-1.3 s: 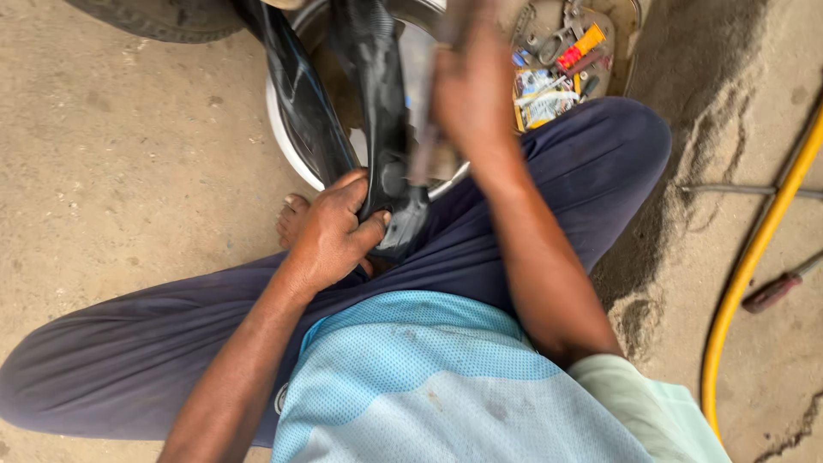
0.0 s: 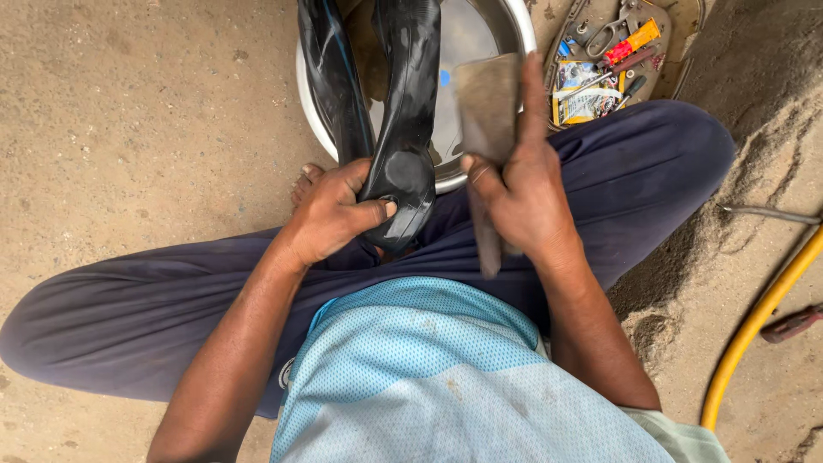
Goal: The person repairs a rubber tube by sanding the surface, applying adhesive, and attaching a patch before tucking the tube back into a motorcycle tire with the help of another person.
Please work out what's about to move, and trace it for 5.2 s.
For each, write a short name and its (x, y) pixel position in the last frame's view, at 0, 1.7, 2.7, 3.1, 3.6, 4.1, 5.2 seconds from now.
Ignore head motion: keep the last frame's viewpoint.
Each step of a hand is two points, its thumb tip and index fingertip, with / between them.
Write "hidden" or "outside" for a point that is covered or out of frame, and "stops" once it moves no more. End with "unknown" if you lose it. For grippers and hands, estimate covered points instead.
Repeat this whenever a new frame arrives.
black rubber inner tube: (406, 129) (352, 137) (384, 128) (380, 133) (407, 116) (409, 113) (411, 122)
flat brown sanding tool: (487, 135) (685, 20) (571, 88) stops
red and yellow glue tube: (631, 42) (631, 42) (629, 68) (614, 58) (802, 150) (494, 221) (471, 206)
left hand: (390, 209)/(393, 187) (352, 233)/(361, 211) (363, 224)/(371, 171) (364, 230)/(350, 142) (399, 222)/(389, 121) (428, 249)/(415, 215) (422, 246)/(403, 216)
right hand: (470, 161)/(531, 68) outside (583, 66)/(609, 66) (635, 48)/(631, 63) (776, 147)/(766, 97) (468, 239)/(472, 198) (492, 204)/(468, 184)

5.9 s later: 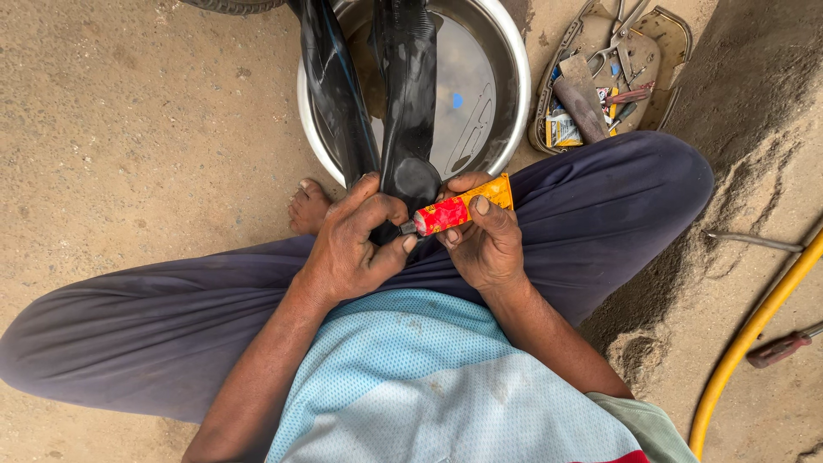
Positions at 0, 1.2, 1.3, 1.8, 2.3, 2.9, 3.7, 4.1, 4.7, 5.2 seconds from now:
black rubber inner tube: (409, 131) (428, 135) (428, 135) (427, 132) (416, 138) (412, 137) (396, 135) stops
red and yellow glue tube: (463, 207) (493, 197) (493, 197) (472, 212) (502, 200) (466, 210) (530, 179) (432, 228) (429, 232) (441, 224)
left hand: (416, 245)/(399, 221) (418, 252)/(406, 244) (419, 252)/(407, 244) (421, 253)/(410, 243) (414, 240)/(413, 221) (418, 245)/(410, 218) (369, 201)/(351, 129) (361, 204)/(371, 154) (358, 212)/(369, 155) (356, 210)/(366, 153)
right hand: (483, 199)/(456, 186) (549, 198)/(505, 174) (547, 201)/(506, 176) (468, 228)/(474, 190) (549, 189)/(514, 178) (494, 205)/(475, 189) (530, 176)/(517, 140) (396, 262)/(405, 184) (392, 267)/(398, 189) (406, 259)/(408, 180)

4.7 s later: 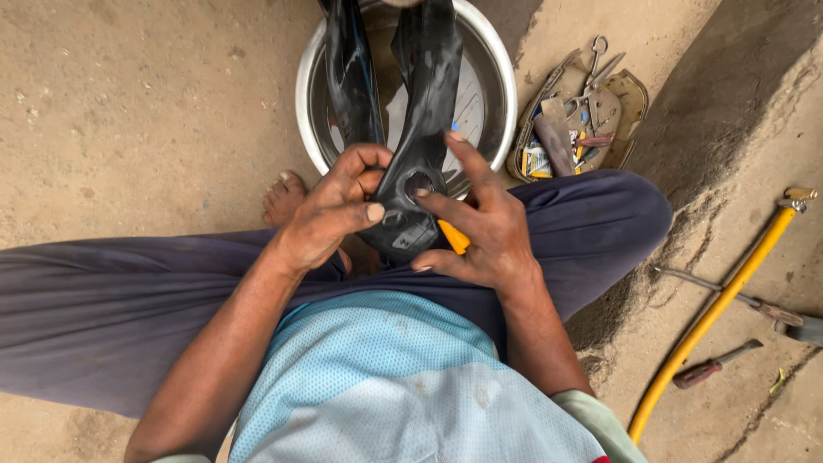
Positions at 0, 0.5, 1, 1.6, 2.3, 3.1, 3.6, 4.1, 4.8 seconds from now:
black rubber inner tube: (423, 139) (425, 135) (423, 135) (433, 134) (406, 136) (352, 90) (353, 96) (350, 99) (359, 99)
flat brown sanding tool: (554, 136) (554, 136) (554, 136) (554, 136) (554, 136) (554, 136) (637, 67) (749, 85) (749, 85)
red and yellow glue tube: (454, 237) (470, 231) (527, 207) (509, 197) (654, 199) (631, 93) (664, 102) (708, 113) (708, 113)
yellow patch packet: (536, 159) (536, 159) (536, 159) (536, 159) (536, 159) (536, 159) (536, 159) (604, 76) (594, 120)
left hand: (380, 209)/(393, 156) (379, 207)/(390, 154) (380, 206)/(390, 148) (406, 202)/(405, 178) (383, 213)/(387, 170) (313, 207)/(310, 164) (318, 207)/(314, 170) (318, 213)/(318, 178) (323, 212)/(322, 179)
right hand: (404, 268)/(420, 193) (418, 261)/(431, 186) (502, 212)/(517, 126) (459, 166)/(494, 115) (506, 160)/(505, 126) (572, 101)/(578, 87) (558, 89)/(563, 71) (498, 96)/(510, 54) (531, 83)/(524, 85)

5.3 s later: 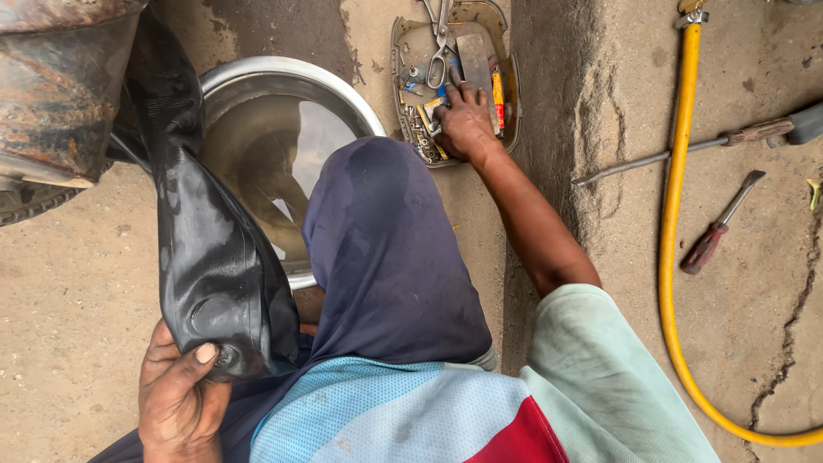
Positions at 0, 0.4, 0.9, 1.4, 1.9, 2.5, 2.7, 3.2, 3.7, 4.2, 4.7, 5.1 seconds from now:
black rubber inner tube: (210, 237) (205, 236) (212, 232) (213, 230) (209, 230) (221, 232) (233, 232) (269, 235) (271, 234) (274, 231) (270, 219) (260, 220)
yellow patch packet: (432, 122) (440, 120) (439, 118) (465, 93) (441, 103) (454, 99) (462, 96) (447, 93) (449, 98) (441, 84) (443, 93) (428, 105)
left hand: (210, 347)/(204, 311) (205, 344)/(199, 310) (212, 343)/(204, 308) (212, 339)/(204, 304) (209, 339)/(202, 308) (225, 340)/(219, 298) (235, 324)/(237, 276) (268, 316)/(272, 270) (267, 320)/(267, 255) (274, 316)/(272, 252) (274, 309)/(270, 249) (268, 310)/(266, 251)
right hand: (440, 134)/(439, 109) (464, 110)/(461, 122) (468, 125)/(466, 112) (490, 90)/(498, 77) (448, 137)/(454, 132) (467, 124)/(484, 109) (469, 124)/(484, 108) (469, 105)/(478, 93) (471, 100)/(479, 92) (477, 94)/(482, 88) (477, 98)/(482, 94) (487, 98)/(489, 97)

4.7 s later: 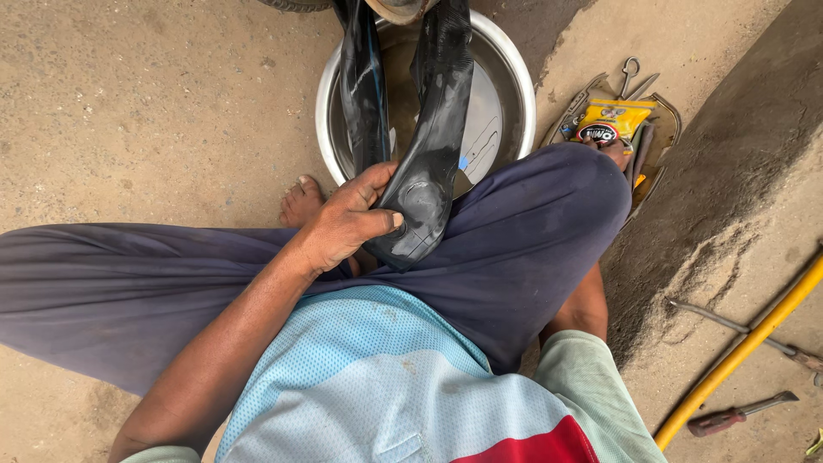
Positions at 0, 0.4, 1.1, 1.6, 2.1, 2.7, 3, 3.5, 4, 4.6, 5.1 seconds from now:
black rubber inner tube: (433, 144) (424, 139) (408, 124) (402, 129) (398, 131) (398, 131) (398, 132) (435, 134) (423, 128) (404, 121) (400, 119)
yellow patch packet: (612, 123) (603, 126) (600, 111) (597, 116) (589, 111) (591, 106) (580, 133) stops
small blue-backed tire patch: hidden hidden hidden hidden hidden hidden (591, 164) (745, 188) hidden hidden (591, 156)
left hand: (394, 223)/(408, 170) (388, 222)/(403, 169) (380, 206)/(390, 155) (374, 207)/(381, 158) (371, 210)/(373, 161) (370, 210)/(374, 162) (373, 211)/(375, 156) (392, 210)/(396, 112) (388, 202)/(388, 108) (370, 199)/(367, 113) (370, 199)/(360, 117)
right hand: (595, 142)/(597, 141) (607, 147)/(607, 147) (594, 153)/(593, 149) (580, 152)/(580, 155) (570, 146)/(571, 143) (552, 152)/(565, 141) (599, 167)/(608, 153) (737, 199)/(764, 192) (590, 147)/(594, 151) (587, 157)/(587, 150) (602, 155)/(608, 144)

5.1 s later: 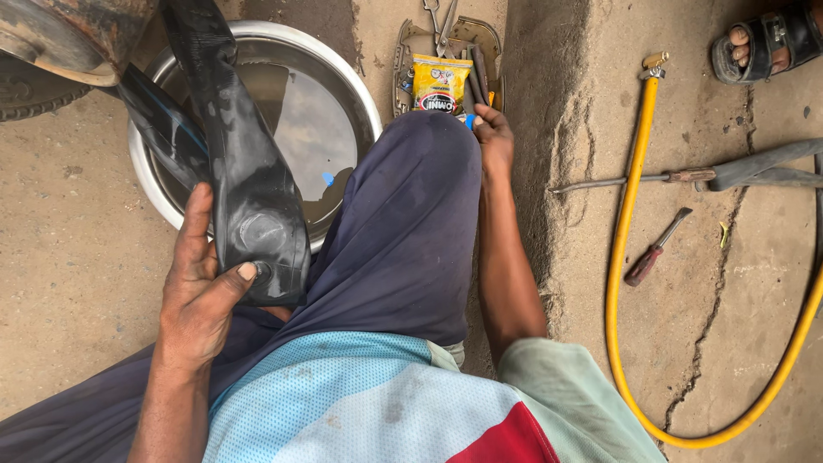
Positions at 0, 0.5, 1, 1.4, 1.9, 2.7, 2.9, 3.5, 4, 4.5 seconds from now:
black rubber inner tube: (249, 174) (275, 189) (267, 192) (263, 190) (259, 191) (265, 193) (265, 194) (266, 193) (269, 193) (265, 198)
small blue-backed tire patch: (469, 122) (320, 298) (294, 287) (289, 284) (287, 285) (287, 290) (286, 292) (287, 289) (293, 288) (288, 306)
left hand: (252, 269)/(204, 187) (290, 301)/(297, 271) (283, 290)/(291, 279) (282, 281)/(290, 275) (280, 276)/(281, 276) (283, 277)/(281, 281) (283, 275)/(281, 282) (284, 271)/(281, 280) (290, 270)/(285, 281) (287, 287)/(284, 291)
right hand: (478, 119)/(479, 106) (333, 300)/(331, 286) (303, 287)/(290, 288) (294, 289)/(285, 279) (297, 293)/(288, 284) (296, 303)/(290, 291) (299, 297)/(287, 291) (300, 299)/(291, 287) (305, 284)/(307, 286) (302, 301)/(301, 292)

